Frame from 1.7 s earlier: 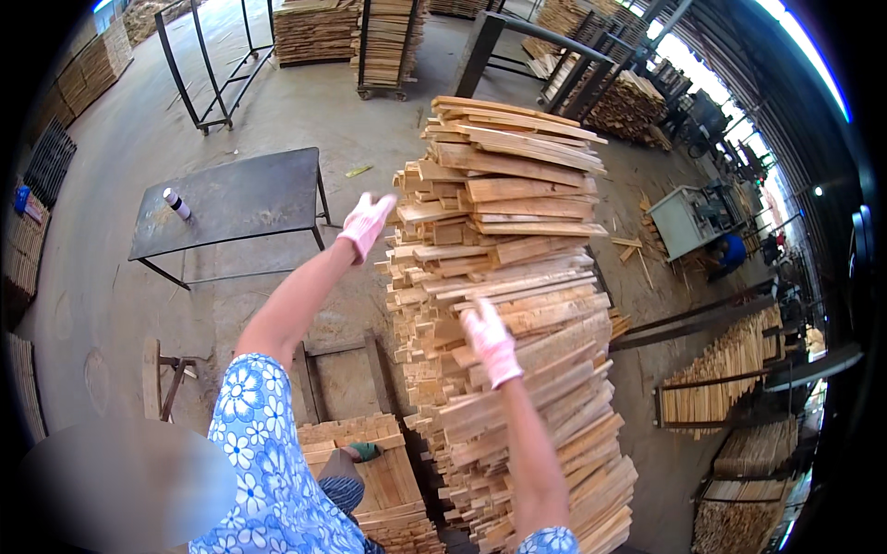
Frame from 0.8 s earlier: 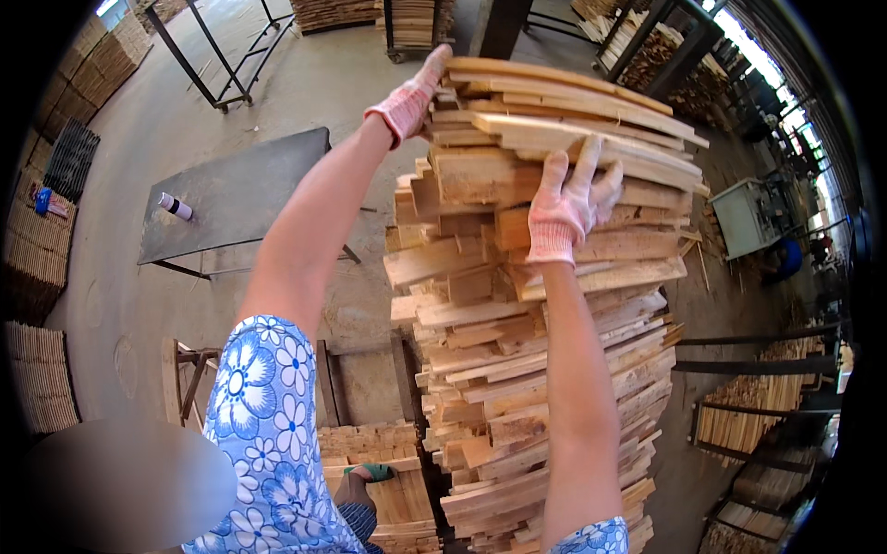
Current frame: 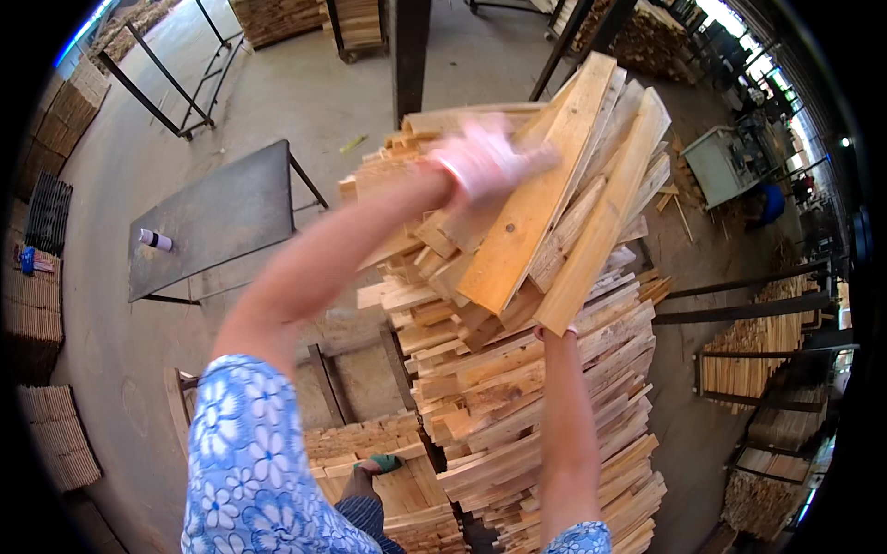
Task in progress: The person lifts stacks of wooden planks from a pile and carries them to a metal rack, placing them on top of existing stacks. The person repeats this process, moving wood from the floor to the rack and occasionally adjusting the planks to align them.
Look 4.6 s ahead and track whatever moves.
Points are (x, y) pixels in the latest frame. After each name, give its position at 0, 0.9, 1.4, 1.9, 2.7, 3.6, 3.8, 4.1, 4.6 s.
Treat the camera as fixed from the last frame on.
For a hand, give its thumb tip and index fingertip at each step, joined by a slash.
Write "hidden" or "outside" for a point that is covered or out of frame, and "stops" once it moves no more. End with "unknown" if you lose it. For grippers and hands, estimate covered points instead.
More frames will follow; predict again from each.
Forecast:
bundle of wooden planks: (561, 201) (560, 266) (527, 269) (534, 279) (550, 307) (444, 489) (452, 514) outside outside
left hand: (545, 155)/(494, 120) (552, 289)/(520, 225) (534, 306)/(513, 238) (540, 339)/(521, 268) (535, 344)/(495, 300) (430, 504)/(429, 496) (441, 549)/(441, 531) outside outside
right hand: (579, 245)/(559, 240) (543, 335)/(533, 321) (423, 403)/(425, 386) (559, 352)/(568, 352) (572, 386)/(549, 359) (457, 543)/(454, 524) outside outside outside

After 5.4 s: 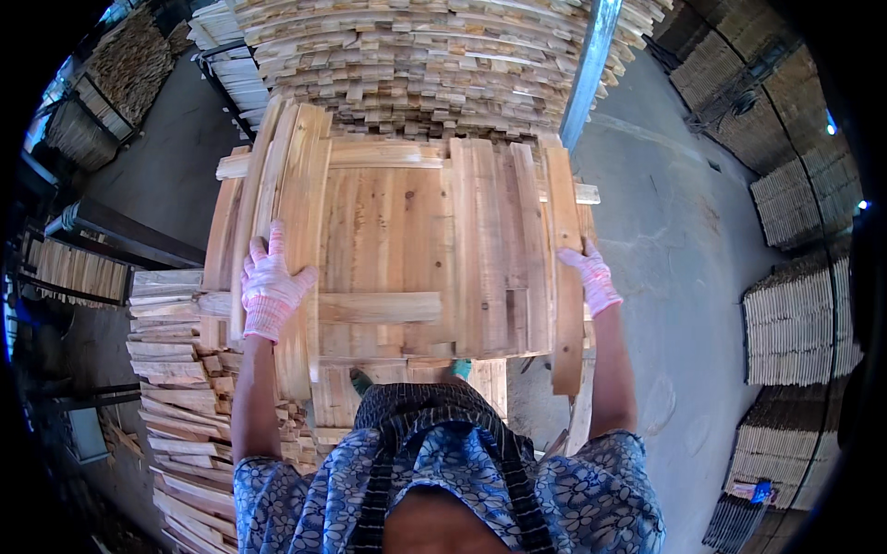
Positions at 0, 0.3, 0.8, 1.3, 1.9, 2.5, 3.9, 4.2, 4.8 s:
bundle of wooden planks: (284, 235) (311, 242) (314, 251) (310, 266) (305, 254) (324, 233) (311, 249) (304, 250) (281, 268)
orange-brown wooden plank: (567, 266) (581, 265) (600, 254) (577, 261) (572, 268) (572, 268) (568, 266) stops
left hand: (312, 272)/(275, 224) (359, 287)/(341, 244) (308, 297)/(268, 276) (341, 300)/(294, 262) (306, 300)/(283, 273) (330, 234)/(304, 197) (346, 272)/(304, 243) (311, 258)/(286, 239) (295, 277)/(271, 254)
right hand: (557, 253)/(571, 238) (563, 252)/(586, 227) (589, 227)/(604, 214) (555, 228)/(572, 215) (392, 212)/(410, 186) (359, 213)/(392, 180) (557, 219)/(574, 202) (371, 227)/(379, 192) (308, 227)/(333, 187)

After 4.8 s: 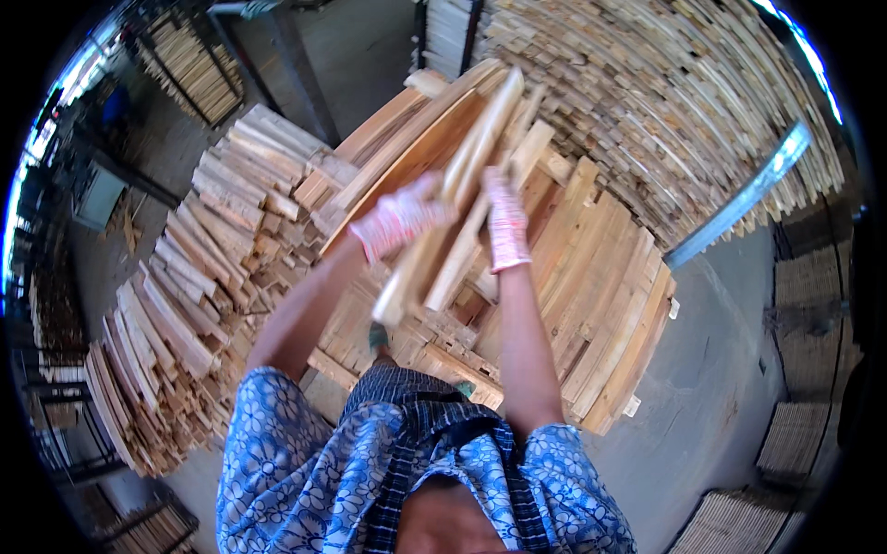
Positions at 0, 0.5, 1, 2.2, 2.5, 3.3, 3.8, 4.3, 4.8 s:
bundle of wooden planks: (437, 194) (416, 170) (407, 159) (423, 176) (416, 174) (391, 142) (398, 174) (395, 153) (398, 162)
pale narrow wooden plank: (488, 215) (635, 325) (641, 362) (641, 351) stops
light wooden plank: hidden hidden hidden hidden hidden (489, 176) (502, 216) (506, 203) (496, 217)
left hand: (453, 209)/(433, 178) (426, 151)/(418, 112) (410, 206)/(403, 166) (438, 172)/(438, 147) (417, 149)/(406, 130) (373, 154)/(371, 125) (386, 219)/(395, 182) (380, 170)/(391, 134) (397, 207)/(393, 176)
right hand: (487, 181)/(514, 168) (623, 323)/(649, 303) (630, 356)/(651, 346) (521, 223)/(560, 206) (473, 209)/(513, 189) (444, 184)/(489, 174) (474, 214)/(511, 199) (485, 191)/(517, 175) (472, 212)/(508, 196)

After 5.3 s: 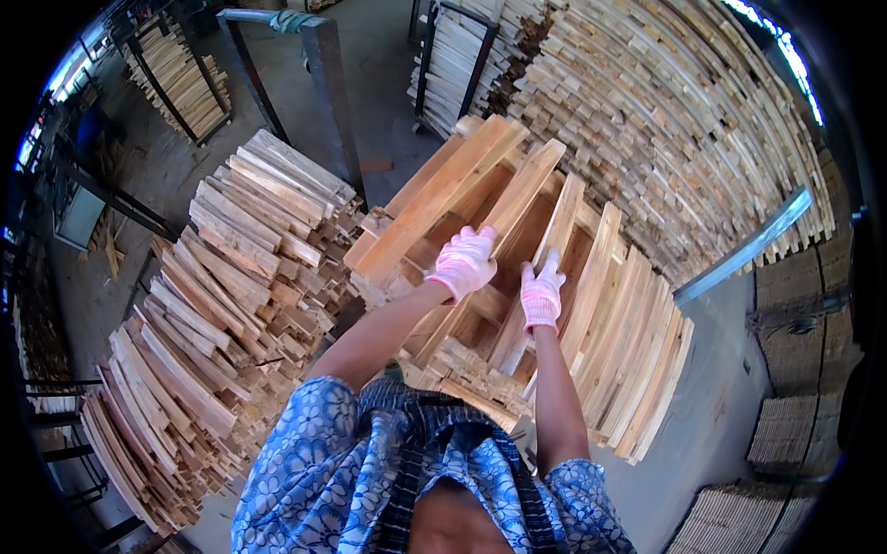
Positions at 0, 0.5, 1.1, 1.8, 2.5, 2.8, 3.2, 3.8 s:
pale narrow wooden plank: (668, 388) (668, 388) (668, 388) (668, 388) (659, 404) (660, 401) (677, 396) (677, 396)
light wooden plank: (543, 270) (579, 294) (632, 317) (640, 303) (643, 296) stops
pair of tan wooden planks: (485, 249) (493, 248) (507, 230) (466, 372) (551, 434) (545, 445) (549, 446) (574, 402)
left hand: (488, 264)/(484, 237) (486, 274)/(486, 235) (515, 266)/(500, 226) (500, 388)/(488, 370) (572, 430)/(568, 430) (571, 441)/(567, 442) (578, 445)/(573, 440) (535, 394)/(530, 388)
right hand: (525, 265)/(555, 250) (557, 258)/(585, 246) (631, 330)/(627, 293) (641, 308)/(634, 281) (659, 372)/(664, 370) (660, 369)/(664, 366) (654, 376)/(671, 365) (603, 431)/(610, 409)

